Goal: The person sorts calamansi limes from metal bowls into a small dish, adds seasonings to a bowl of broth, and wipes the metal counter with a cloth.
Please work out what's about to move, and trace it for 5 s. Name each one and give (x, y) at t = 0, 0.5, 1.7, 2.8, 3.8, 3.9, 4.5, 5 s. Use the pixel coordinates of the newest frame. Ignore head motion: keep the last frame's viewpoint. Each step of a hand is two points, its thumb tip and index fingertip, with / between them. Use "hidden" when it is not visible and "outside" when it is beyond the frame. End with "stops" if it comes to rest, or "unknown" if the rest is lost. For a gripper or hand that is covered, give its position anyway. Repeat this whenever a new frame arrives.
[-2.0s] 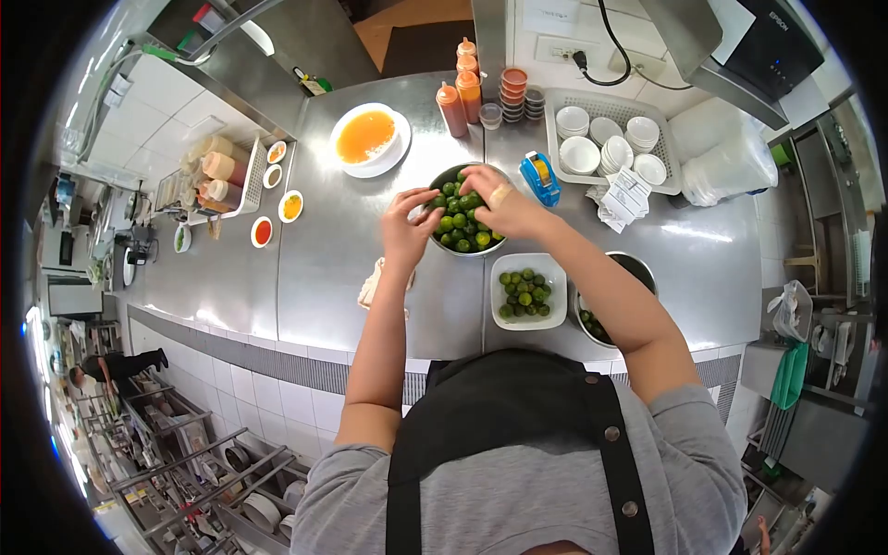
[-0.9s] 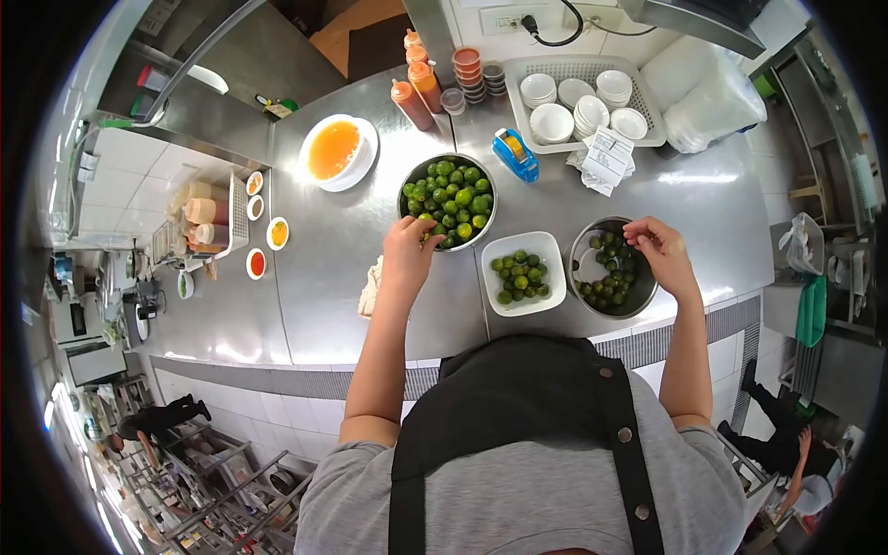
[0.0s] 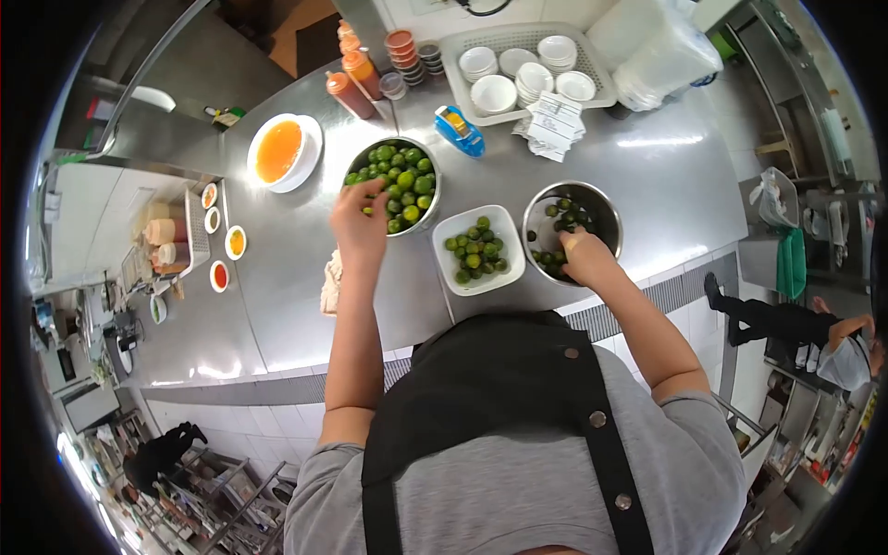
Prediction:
handful of calamansi limes: hidden hidden (545, 211) (504, 230) hidden hidden hidden hidden
left hand: (383, 196)/(380, 183) (379, 203)/(371, 185) (474, 251)/(474, 231) (491, 235)/(490, 212) (404, 247)/(398, 247) (356, 236)/(351, 238) (553, 244)/(556, 229) (538, 223)/(544, 210)
right hand: (570, 269)/(567, 250) (571, 255)/(566, 244) (566, 192)/(533, 188) (499, 242)/(485, 206) (449, 171)/(415, 159) (513, 154)/(489, 142) (559, 227)/(550, 204) (571, 231)/(555, 225)

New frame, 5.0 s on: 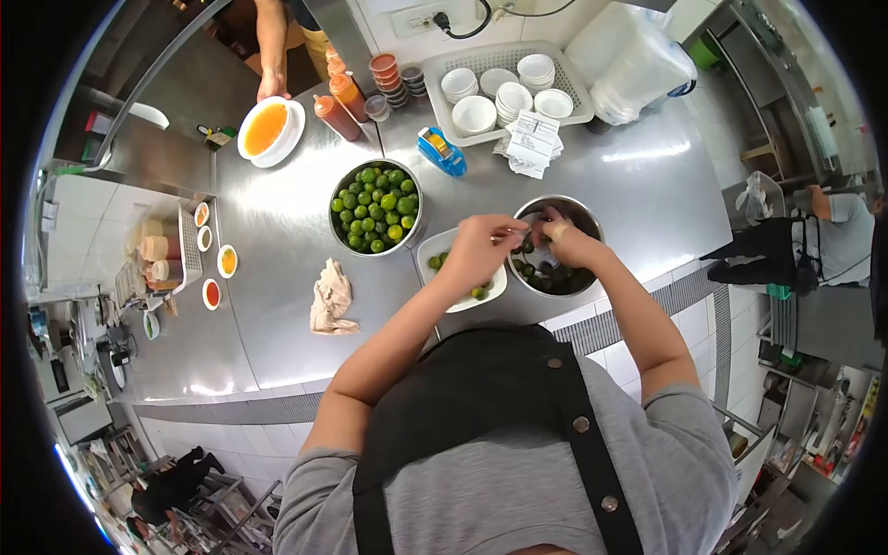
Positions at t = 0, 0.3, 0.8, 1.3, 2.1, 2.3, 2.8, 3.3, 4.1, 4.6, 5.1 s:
handful of calamansi limes: hidden (556, 235) (564, 244) (544, 224) (377, 231) hidden hidden hidden hidden hidden hidden
handful of calamansi limes: hidden hidden hidden hidden hidden hidden hidden hidden (519, 215) (496, 213) (459, 213)
handful of calamansi limes: hidden hidden hidden hidden hidden hidden hidden hidden hidden (571, 236) (521, 241)
left hand: (517, 239)/(522, 226) (513, 206)/(537, 207) (543, 205)/(571, 214) (532, 190)/(548, 208) (357, 215)/(370, 221) (323, 221)/(331, 214) (361, 208)/(362, 194) (539, 254)/(539, 238) (513, 195)/(535, 198) (489, 199)/(511, 195) (439, 201)/(473, 180)
right hand: (552, 246)/(536, 240) (567, 234)/(554, 214) (583, 241)/(564, 215) (641, 206)/(624, 193) (477, 200)/(460, 183) (390, 190)/(373, 182) (505, 191)/(498, 191) (552, 260)/(548, 242) (543, 271)/(538, 257) (584, 230)/(572, 226) (499, 256)/(500, 247)

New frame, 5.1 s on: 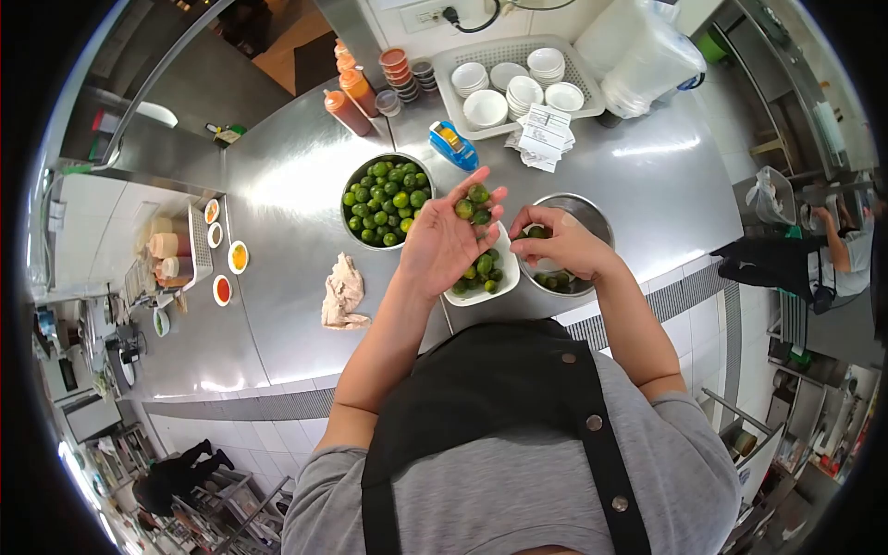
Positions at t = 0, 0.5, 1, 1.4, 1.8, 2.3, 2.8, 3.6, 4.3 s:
handful of calamansi limes: (473, 205) (448, 219) (422, 223) (457, 261) hidden hidden hidden hidden hidden
handful of calamansi limes: (536, 233) (487, 211) (475, 215) (496, 212) (481, 212) (429, 205) hidden hidden hidden
left hand: (453, 193)/(487, 172) (435, 210)/(451, 189) (411, 216)/(432, 203) (482, 260)/(481, 259) (448, 243)/(453, 254) (337, 223)/(337, 217) (378, 241)/(357, 217) (552, 252)/(552, 252) (506, 212)/(515, 196)
right hand: (513, 248)/(514, 239) (488, 201)/(467, 196) (485, 210)/(465, 199) (510, 189)/(476, 194) (500, 201)/(469, 196) (432, 203)/(413, 192) (394, 172)/(372, 164) (579, 263)/(573, 260) (564, 275)/(564, 267)

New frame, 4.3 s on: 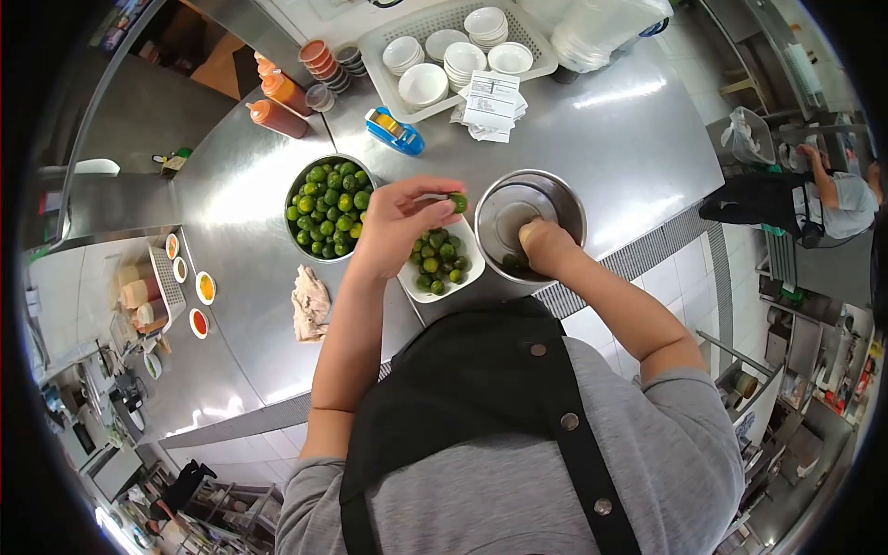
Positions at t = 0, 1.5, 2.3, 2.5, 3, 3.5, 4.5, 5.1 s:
steel pot: (530, 226) (530, 226) (530, 226) (530, 226) (530, 226) (542, 238) (451, 241) (538, 207)
left hand: (450, 208)/(460, 187) (317, 253)/(299, 232) (407, 295)/(409, 304) (415, 289)/(422, 306) (322, 315)/(311, 317) (400, 340)/(388, 333) (308, 334)/(296, 316) (323, 316)/(309, 298)
right hand: (533, 251)/(532, 241) (532, 241)/(515, 233) (522, 245)/(510, 226) (477, 248)/(465, 222) (589, 212)/(602, 196) (560, 273)/(554, 258) (478, 281)/(518, 266) (546, 242)/(534, 238)

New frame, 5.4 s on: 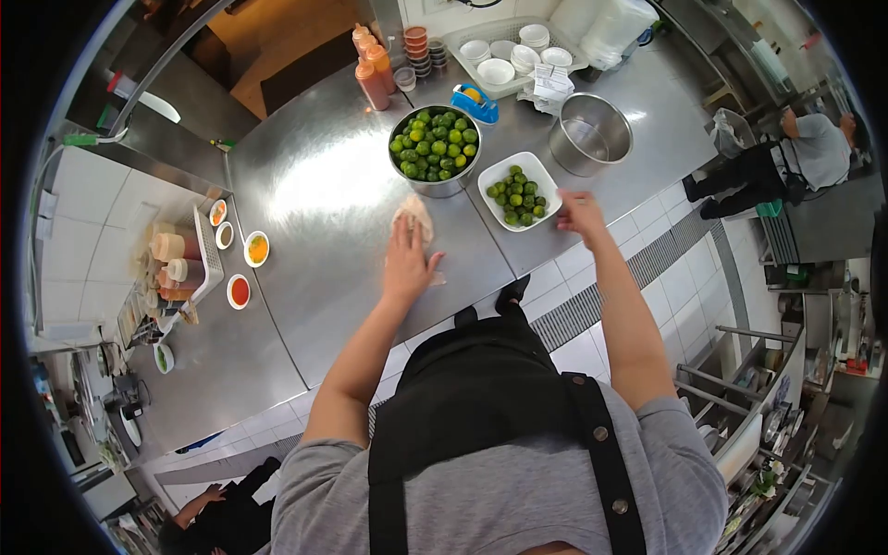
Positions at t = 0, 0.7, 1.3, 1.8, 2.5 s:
metal bowl of large calamansi: (434, 148) (434, 148) (434, 148) (435, 140) (429, 92)
white square dish: (520, 191) (619, 241) (639, 250) (553, 230) (620, 258)
beige cloth: (413, 225) (498, 172) (577, 214) (518, 198) (518, 198)
left hand: (442, 253)/(419, 219) (546, 200)/(506, 154) (587, 231)/(597, 197) (436, 190)/(427, 171) (488, 162)/(483, 152)
right hand: (567, 191)/(570, 195) (644, 260)/(638, 253) (663, 273)/(656, 265) (584, 247)/(576, 242) (642, 283)/(636, 275)

